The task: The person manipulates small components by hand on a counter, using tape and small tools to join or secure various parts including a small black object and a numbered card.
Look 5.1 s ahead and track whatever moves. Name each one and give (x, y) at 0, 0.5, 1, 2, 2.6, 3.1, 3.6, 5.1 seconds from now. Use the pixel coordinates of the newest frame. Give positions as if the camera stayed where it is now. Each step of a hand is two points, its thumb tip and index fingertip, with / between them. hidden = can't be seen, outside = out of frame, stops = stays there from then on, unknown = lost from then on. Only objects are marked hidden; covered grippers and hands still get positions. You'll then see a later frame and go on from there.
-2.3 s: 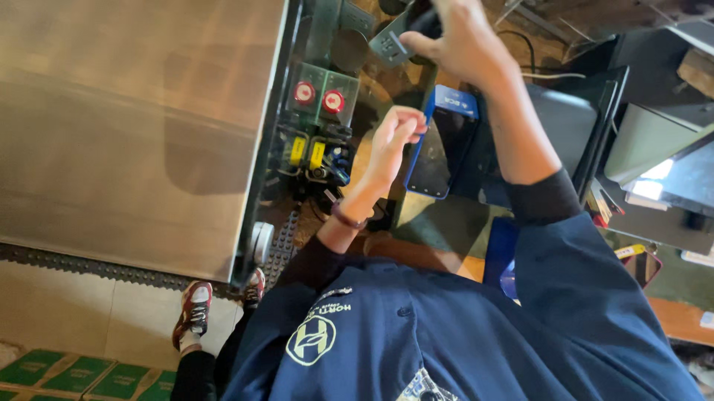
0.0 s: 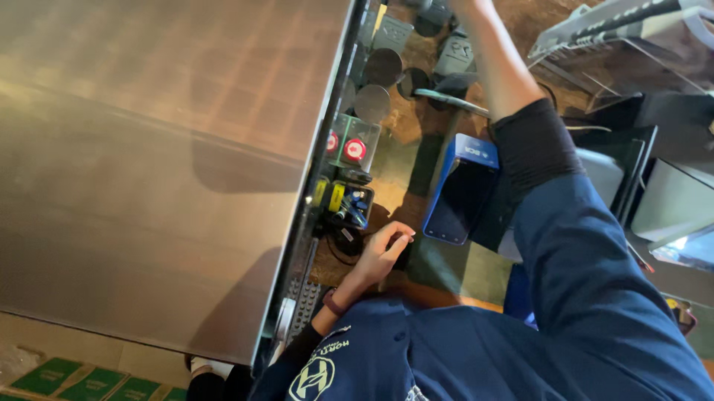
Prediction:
metal number stand 28: hidden (444, 122) (428, 221) (428, 221) (414, 217) (426, 135) hidden (398, 28)
left hand: (407, 238)/(411, 236) (421, 202)/(404, 159) (423, 256)/(420, 216) (418, 261)/(419, 229) (413, 251)/(410, 217) (427, 138)/(438, 113) (409, 230)/(427, 218) (403, 238)/(412, 230)

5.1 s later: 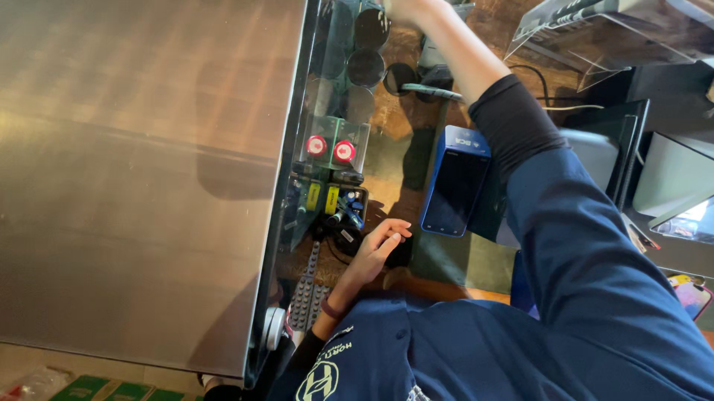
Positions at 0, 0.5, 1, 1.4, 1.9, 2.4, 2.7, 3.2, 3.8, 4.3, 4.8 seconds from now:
metal number stand 29: (434, 60) (431, 89) (422, 163) (373, 161) (445, 71) (406, 30) (393, 16) (378, 2) hidden hidden outside
metal number stand with round base: hidden hidden hidden (442, 36) (442, 36) (442, 36) (442, 36) (442, 36) (442, 36) (428, 26) hidden
left hand: (398, 237)/(407, 228) (400, 236)/(410, 228) (422, 197)/(391, 159) (392, 164)/(388, 140) (395, 186)/(410, 165) (389, 236)/(401, 229) stops

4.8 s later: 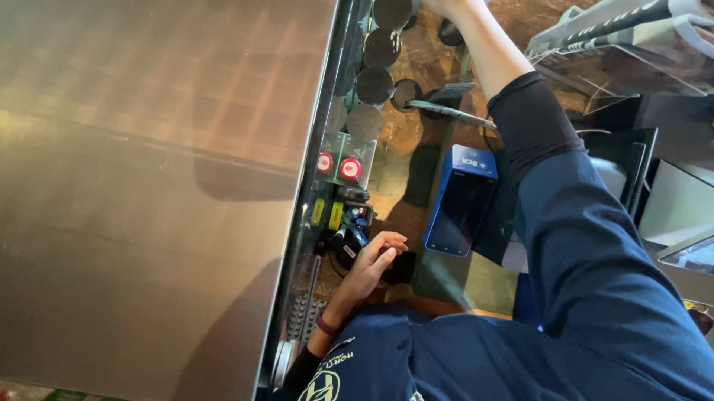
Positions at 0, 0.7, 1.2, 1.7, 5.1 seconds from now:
left hand: (395, 251)/(405, 243) (399, 252)/(407, 241) (399, 251)/(407, 240) (413, 256)/(423, 246) (398, 249)/(407, 241)
right hand: (417, 23)/(433, 19) (403, 17)/(421, 14) unknown

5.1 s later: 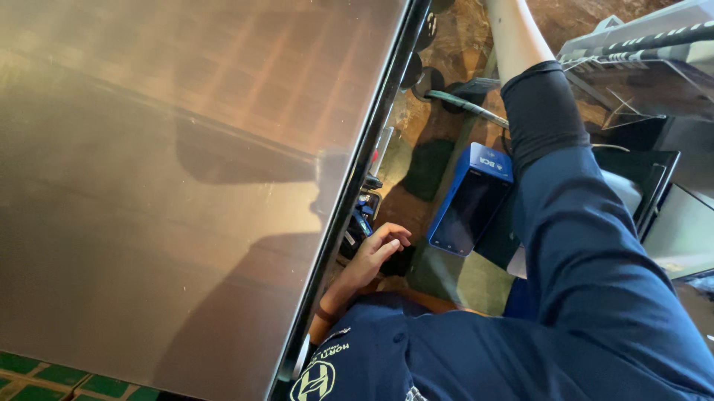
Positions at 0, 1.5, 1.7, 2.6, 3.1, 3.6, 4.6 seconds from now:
metal number stand with round base: (470, 91) hidden (456, 250) (443, 200) (421, 156) (394, 138) (377, 115)
left hand: (397, 243)/(407, 236) (412, 275)/(420, 253) (435, 271)/(415, 217) (405, 254)/(406, 241) (406, 279)/(411, 269) stops

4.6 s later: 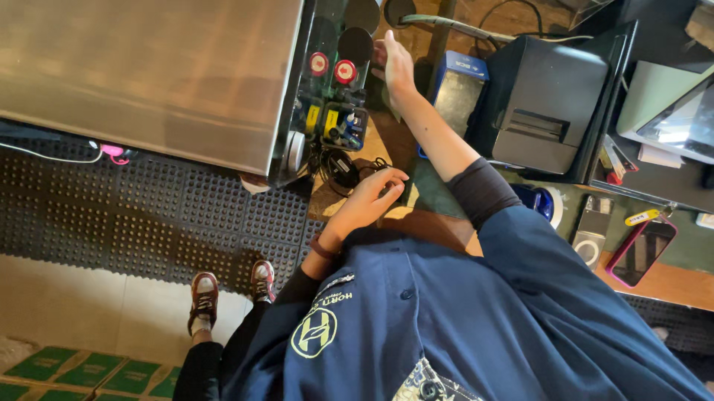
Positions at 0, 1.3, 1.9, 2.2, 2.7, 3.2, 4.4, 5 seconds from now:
blue tape dispenser: (538, 205) (538, 205) (524, 213) (518, 214) (516, 215) (439, 215) (405, 141) (496, 211)
left hand: (401, 189)/(405, 179) (372, 223)/(372, 209) (431, 133)/(409, 113) (439, 104)/(414, 88) (437, 104)/(414, 80) (418, 122)/(414, 99) (373, 206)/(381, 187) (349, 186)/(372, 163)
right hand: (387, 36)/(376, 45) (521, 237)/(566, 220) (508, 245)/(562, 239) (499, 241)/(531, 236) (496, 236)/(527, 239) (429, 245)/(459, 233) (402, 178)/(426, 174) (488, 237)/(525, 238)

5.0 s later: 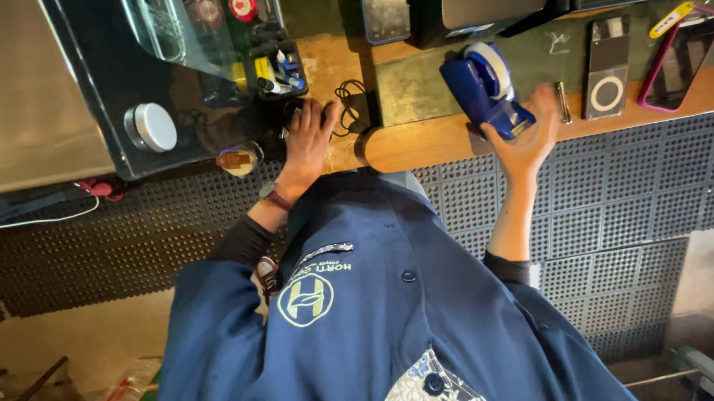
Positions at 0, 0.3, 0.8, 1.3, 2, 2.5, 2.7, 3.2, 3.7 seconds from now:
black charger with coiled cable: (299, 114) (314, 121) (304, 169) (338, 143) (383, 100) (435, 86) (431, 107) (457, 130) (486, 136)
black face mask bundle: (359, 109) (358, 112) (343, 108) (366, 106) (620, 201) (607, 343) (613, 370) (614, 386) (597, 390)
left hand: (324, 133)/(334, 98) (318, 125)/(322, 107) (319, 178)/(300, 161) (354, 157)/(346, 124) (397, 113)/(389, 85) (432, 98)/(435, 69) (432, 115)/(433, 93) (450, 138)/(476, 113) (488, 169)/(496, 153)
right hand: (483, 124)/(525, 109) (370, 115)/(367, 99) (345, 105)/(338, 96) (392, 124)/(391, 111) (649, 247)/(649, 248) (621, 378)/(617, 381) outside outside outside

